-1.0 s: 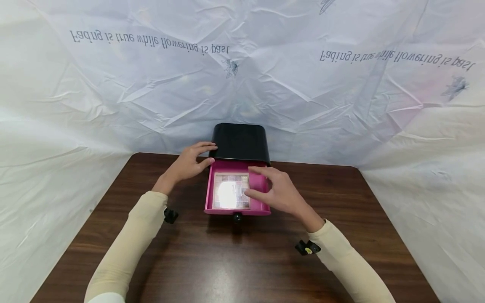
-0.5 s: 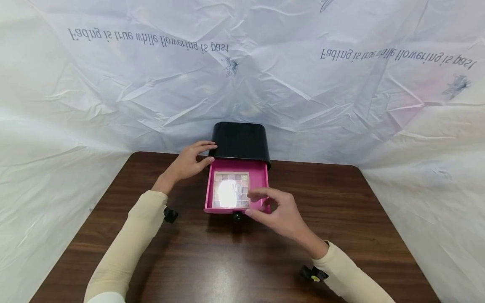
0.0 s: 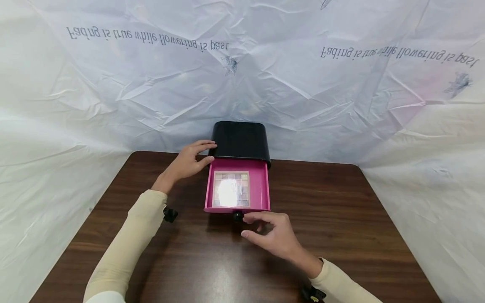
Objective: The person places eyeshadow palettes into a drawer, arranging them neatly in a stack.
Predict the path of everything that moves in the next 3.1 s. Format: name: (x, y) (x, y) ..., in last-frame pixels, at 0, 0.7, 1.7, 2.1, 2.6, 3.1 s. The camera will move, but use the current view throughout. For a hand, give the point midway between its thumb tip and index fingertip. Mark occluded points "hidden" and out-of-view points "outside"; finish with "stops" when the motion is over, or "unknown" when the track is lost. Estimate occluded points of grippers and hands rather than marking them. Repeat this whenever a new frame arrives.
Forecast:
pink drawer with black knob: (237, 186) (237, 186) (238, 184) (238, 178) (237, 170) (238, 166)
square eyeshadow palette: (231, 189) (231, 189) (232, 186) (232, 179) (231, 171) (232, 164)
right hand: (245, 228) (239, 225) (238, 218) (238, 209) (236, 197) (236, 183)

